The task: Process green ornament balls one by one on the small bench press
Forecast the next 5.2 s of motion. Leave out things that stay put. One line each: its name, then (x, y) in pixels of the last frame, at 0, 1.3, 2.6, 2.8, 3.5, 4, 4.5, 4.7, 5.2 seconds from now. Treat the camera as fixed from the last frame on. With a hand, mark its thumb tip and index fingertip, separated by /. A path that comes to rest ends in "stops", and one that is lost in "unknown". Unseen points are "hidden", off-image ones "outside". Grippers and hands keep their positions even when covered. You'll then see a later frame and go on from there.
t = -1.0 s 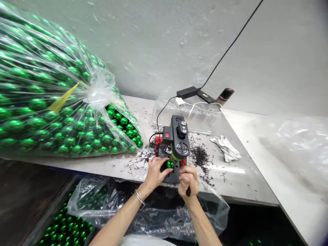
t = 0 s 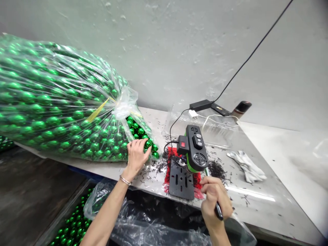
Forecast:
press lever with black handle: (217, 208) (223, 206) (202, 207) (218, 207) (222, 202) stops
shiny green ornament ball: (148, 143) (182, 178) (183, 177) (183, 176) hidden hidden hidden hidden hidden
shiny green ornament ball: hidden hidden hidden hidden hidden (158, 161) (171, 172) (173, 174) (182, 174)
left hand: (150, 147)/(148, 141) (184, 181)/(184, 173) (185, 180)/(183, 172) (185, 179)/(184, 172) (156, 149)/(157, 144) (158, 160)/(159, 158) (172, 179)/(171, 166) (175, 180)/(174, 168) (182, 178)/(182, 170)
right hand: (210, 186)/(203, 196) (214, 182)/(205, 191) (201, 194)/(194, 196) (211, 186)/(202, 194) (213, 179)/(205, 189) (213, 180)/(204, 189) (212, 181)/(204, 188) stops

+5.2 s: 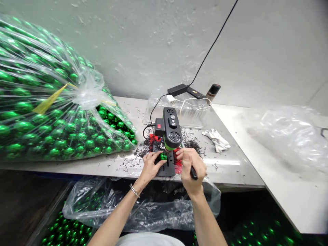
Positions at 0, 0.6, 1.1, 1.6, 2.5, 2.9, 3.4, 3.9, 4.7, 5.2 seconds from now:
press lever with black handle: (192, 171) (191, 172) (192, 172) (184, 178) (183, 179) (191, 173) (189, 175) (190, 175) (191, 163) (192, 164)
shiny green ornament ball: (163, 156) (155, 153) (163, 158) (164, 159) (164, 159) (163, 183) hidden hidden hidden hidden
shiny green ornament ball: hidden hidden hidden hidden hidden hidden hidden (114, 125) (135, 155) (134, 157)
left hand: (164, 160)/(163, 153) (156, 154)/(155, 148) (164, 161)/(163, 155) (164, 162)/(163, 155) (165, 161)/(164, 154) (167, 190)/(162, 173) (122, 126)/(123, 125) (120, 129)/(118, 121) (135, 158)/(139, 148) (136, 155)/(139, 148)
right hand: (185, 155)/(177, 160) (184, 157)/(177, 162) (184, 156)/(177, 162) (180, 165)/(173, 169) (181, 165)/(174, 171) (184, 157)/(180, 167) (183, 160)/(178, 168) (183, 160)/(178, 168) (181, 159)/(188, 149) (179, 168)/(194, 159)

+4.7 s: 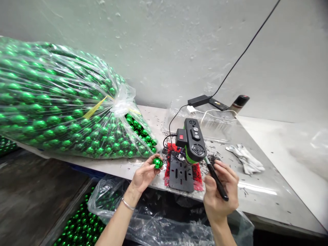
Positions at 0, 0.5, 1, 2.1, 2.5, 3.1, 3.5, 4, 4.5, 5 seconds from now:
press lever with black handle: (218, 182) (218, 183) (221, 188) (210, 199) (204, 200) (223, 190) (218, 195) stops
shiny green ornament ball: (158, 163) (157, 165) (169, 168) (185, 168) (184, 168) (177, 178) (158, 178) (158, 178) (173, 199) (182, 196)
shiny green ornament ball: hidden hidden hidden hidden hidden hidden hidden (141, 159) (153, 168) (168, 179)
left hand: (155, 165)/(159, 156) (156, 163)/(159, 155) (169, 167)/(168, 166) (185, 176)/(184, 167) (186, 176)/(184, 167) (182, 189)/(178, 171) (152, 145)/(154, 143) (143, 162)/(141, 155) (171, 205)/(173, 192) (166, 178)/(168, 172)
right hand: (205, 175)/(214, 165) (202, 185)/(221, 177) (208, 174)/(205, 173) (204, 184)/(197, 186) (202, 188)/(194, 189) (212, 172)/(206, 183) (209, 176)/(203, 186) (209, 176)/(203, 185) stops

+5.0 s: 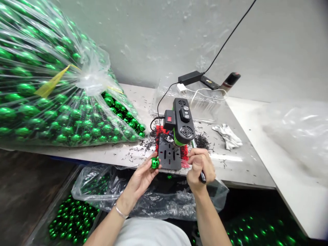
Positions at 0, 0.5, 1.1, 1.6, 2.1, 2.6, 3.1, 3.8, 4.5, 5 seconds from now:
press lever with black handle: (201, 174) (201, 175) (199, 177) (191, 177) (212, 167) (204, 173) (204, 173) (207, 172) stops
shiny green ornament ball: (155, 163) (166, 151) (174, 150) (173, 150) (170, 156) (158, 179) hidden hidden hidden hidden
shiny green ornament ball: hidden hidden hidden hidden hidden hidden (147, 140) (164, 150) (170, 150) (170, 148)
left hand: (154, 161)/(156, 154) (168, 155)/(165, 147) (174, 156)/(173, 148) (175, 157)/(172, 149) (173, 162)/(170, 152) (144, 130)/(147, 124) (148, 140)/(147, 134) (164, 150)/(162, 144) (169, 153)/(167, 146) (168, 152)/(167, 145)
right hand: (196, 157)/(188, 165) (195, 158)/(188, 165) (193, 161)/(186, 166) (189, 166)/(182, 168) (201, 151)/(194, 164) (197, 154)/(191, 165) (198, 156)/(191, 166) (199, 152)/(193, 163) (199, 153)/(192, 163) (198, 155)/(192, 165)

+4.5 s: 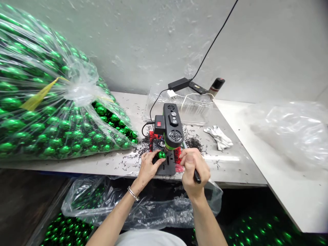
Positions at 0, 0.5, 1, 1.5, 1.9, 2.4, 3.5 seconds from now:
press lever with black handle: (196, 174) (194, 176) (192, 180) (184, 182) (188, 182) (193, 175) (192, 176)
shiny green ornament ball: (162, 155) (162, 154) (165, 157) (164, 156) (163, 158) (167, 182) hidden
left hand: (162, 158)/(161, 151) (161, 157)/(161, 151) (166, 160)/(164, 153) (167, 160)/(164, 153) (167, 161)/(164, 153) (140, 146)/(140, 139) (141, 159)/(142, 151)
right hand: (187, 157)/(181, 167) (186, 158)/(181, 169) (184, 163)/(178, 171) (180, 170)/(174, 172) (183, 166)/(177, 173) (186, 160)/(180, 170) (185, 161)/(179, 169)

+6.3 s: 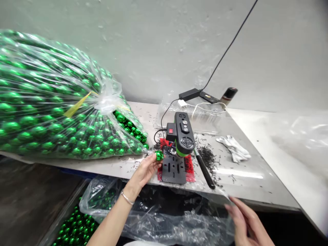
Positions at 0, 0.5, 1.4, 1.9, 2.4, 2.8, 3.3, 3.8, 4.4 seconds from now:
press lever with black handle: (206, 172) (206, 172) (195, 191) (208, 184) (208, 184) (206, 185) (207, 183) (207, 184) (205, 187)
shiny green ornament ball: (159, 156) (174, 164) (174, 163) (173, 164) (156, 198) hidden hidden hidden hidden
shiny green ornament ball: hidden hidden hidden hidden hidden (148, 134) (152, 155) (168, 162) (175, 165)
left hand: (158, 154)/(160, 153) (175, 168)/(174, 159) (178, 170)/(176, 161) (177, 169)/(175, 161) (150, 150)/(152, 144) (149, 136)/(151, 131) (150, 152)/(154, 152) (171, 164)/(167, 158) (175, 169)/(174, 160)

